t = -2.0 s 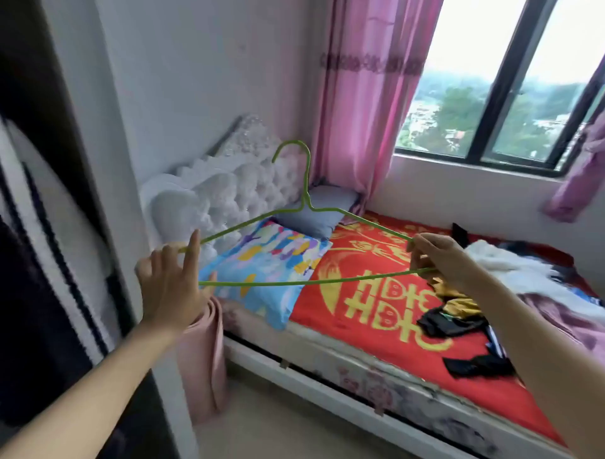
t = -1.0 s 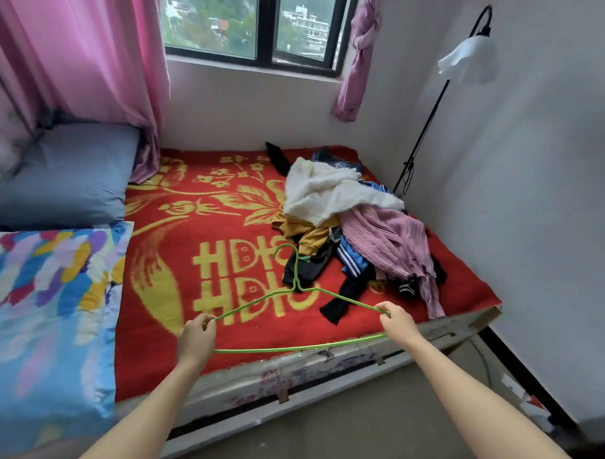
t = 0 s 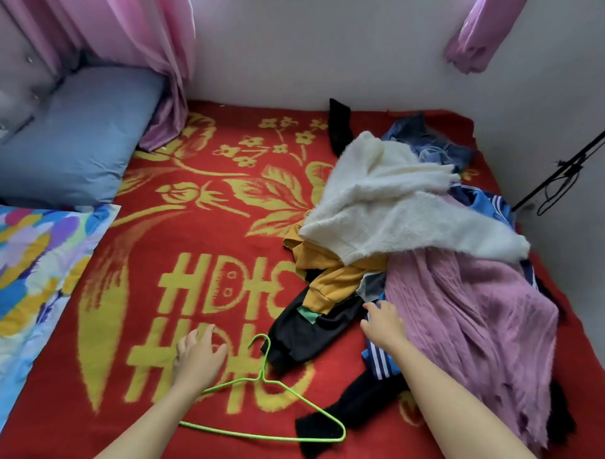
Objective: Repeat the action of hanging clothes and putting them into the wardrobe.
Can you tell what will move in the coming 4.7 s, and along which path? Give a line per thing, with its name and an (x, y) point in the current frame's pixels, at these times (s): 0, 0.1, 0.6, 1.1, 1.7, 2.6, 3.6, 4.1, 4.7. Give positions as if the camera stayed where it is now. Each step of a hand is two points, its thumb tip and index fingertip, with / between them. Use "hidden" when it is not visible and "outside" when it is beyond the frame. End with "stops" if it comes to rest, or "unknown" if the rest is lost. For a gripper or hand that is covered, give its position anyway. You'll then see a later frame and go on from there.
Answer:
green clothes hanger: (261, 381) (261, 381) (261, 381) (261, 381) (261, 381) (261, 381) (261, 381) (262, 377) (272, 366)
fluffy white sweater: (392, 206) (392, 206) (392, 206) (386, 207) (359, 239) (64, 282) (123, 295) (147, 314) (135, 319)
left hand: (222, 341)/(210, 322) (226, 328)/(215, 310) (274, 296)/(265, 283) (269, 307)/(259, 295) (288, 341)/(271, 287) outside (8, 322)/(3, 336) (118, 395)/(117, 377) (100, 368)/(99, 370)
right hand: (365, 317)/(366, 302) (368, 299)/(369, 285) (395, 258)/(389, 236) (392, 250)/(384, 246) (395, 248)/(387, 238) outside/(191, 17) (205, 219)/(222, 223) (264, 374)/(275, 376) (268, 356)/(273, 366)

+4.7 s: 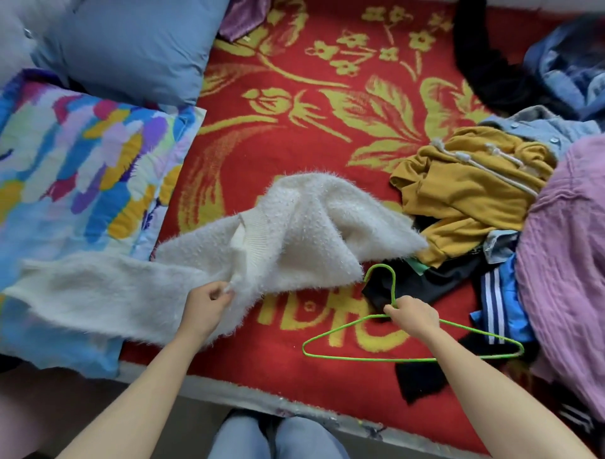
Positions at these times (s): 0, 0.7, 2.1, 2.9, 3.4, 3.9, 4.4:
green clothes hanger: (395, 317) (315, 161) (170, 183) hidden hidden hidden hidden
fluffy white sweater: (269, 251) (224, 298) (94, 386) outside hidden hidden hidden
left hand: (232, 293)/(236, 297) (161, 317)/(163, 332) (55, 229)/(98, 189) unknown
right hand: (388, 306)/(399, 319) (301, 144)/(325, 177) (155, 165)/(157, 245) unknown

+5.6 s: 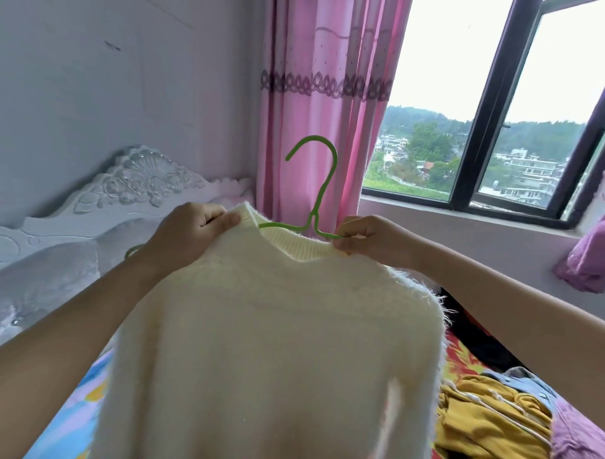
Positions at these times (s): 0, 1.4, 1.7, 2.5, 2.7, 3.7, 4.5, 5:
green clothes hanger: (311, 227) outside hidden hidden hidden hidden hidden hidden
fluffy white sweater: (269, 350) outside hidden hidden hidden hidden hidden hidden
right hand: (329, 243)/(343, 253) outside unknown

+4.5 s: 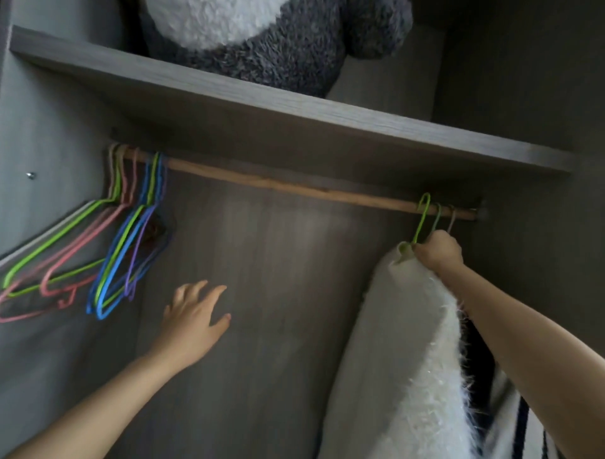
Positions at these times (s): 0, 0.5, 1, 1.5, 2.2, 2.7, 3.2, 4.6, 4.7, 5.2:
fluffy white sweater: (402, 364) (395, 342) (151, 404) (151, 404) (151, 404) (151, 404) (151, 404) hidden hidden hidden
purple clothes hanger: (151, 213) (151, 213) (151, 213) (151, 213) (134, 210) (183, 198) (219, 206) hidden hidden hidden
left hand: (230, 307)/(224, 274) (244, 319)/(238, 301) (178, 326)/(167, 309) outside outside outside outside unknown
right hand: (408, 245)/(418, 254) (412, 240)/(423, 247) (366, 241)/(366, 238) (134, 244)/(151, 275) (65, 238)/(69, 265) (116, 232)/(124, 238) (193, 248)/(192, 261) unknown

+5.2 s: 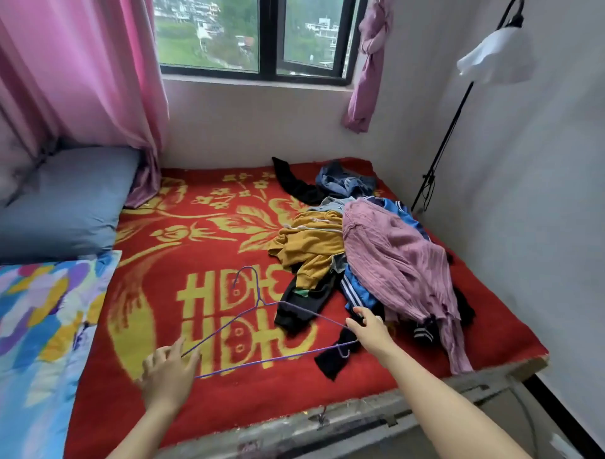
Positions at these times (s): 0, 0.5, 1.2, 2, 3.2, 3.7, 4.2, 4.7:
purple clothes hanger: (260, 306) (207, 315) stops
blue pleated dress: hidden hidden hidden hidden hidden hidden (430, 296) (282, 305)
left hand: (196, 351)/(182, 342) (322, 327)/(309, 304) outside unknown
right hand: (346, 320)/(349, 314) (440, 350)/(441, 351) unknown

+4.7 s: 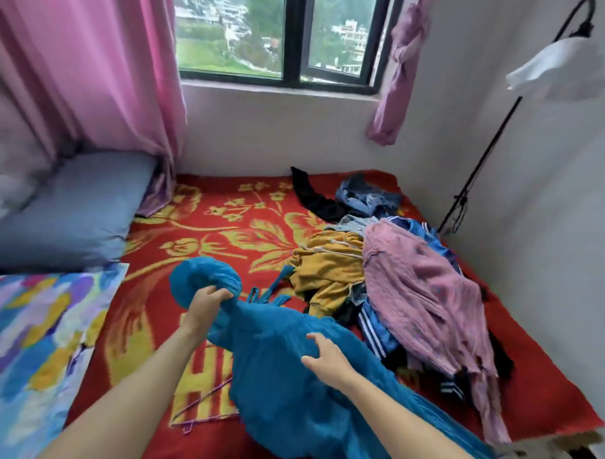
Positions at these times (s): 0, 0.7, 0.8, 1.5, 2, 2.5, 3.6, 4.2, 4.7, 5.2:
purple clothes hanger: (203, 402) (203, 402) (203, 402) (203, 402) (203, 402) (203, 402) (203, 402) (203, 402) (203, 402) (248, 370)
blue pleated dress: (288, 369) (239, 319) (226, 322) (63, 286) outside (11, 310) (12, 365) (38, 354) (80, 350) (111, 366)
left hand: (234, 293)/(231, 296) (183, 217)/(170, 208) (165, 213)/(153, 200) outside outside outside (55, 343)/(80, 366) (10, 329)/outside (61, 355)/(60, 340) (91, 432)/(87, 430)
right hand: (302, 356)/(307, 333) (248, 319)/(219, 306) (245, 331)/(225, 328) (153, 296)/(162, 304) (54, 23)/(44, 19) (134, 257)/(139, 247) (146, 341)/(138, 329) (165, 293)/(158, 288) (196, 307)/(189, 300) (264, 385)/(269, 370)

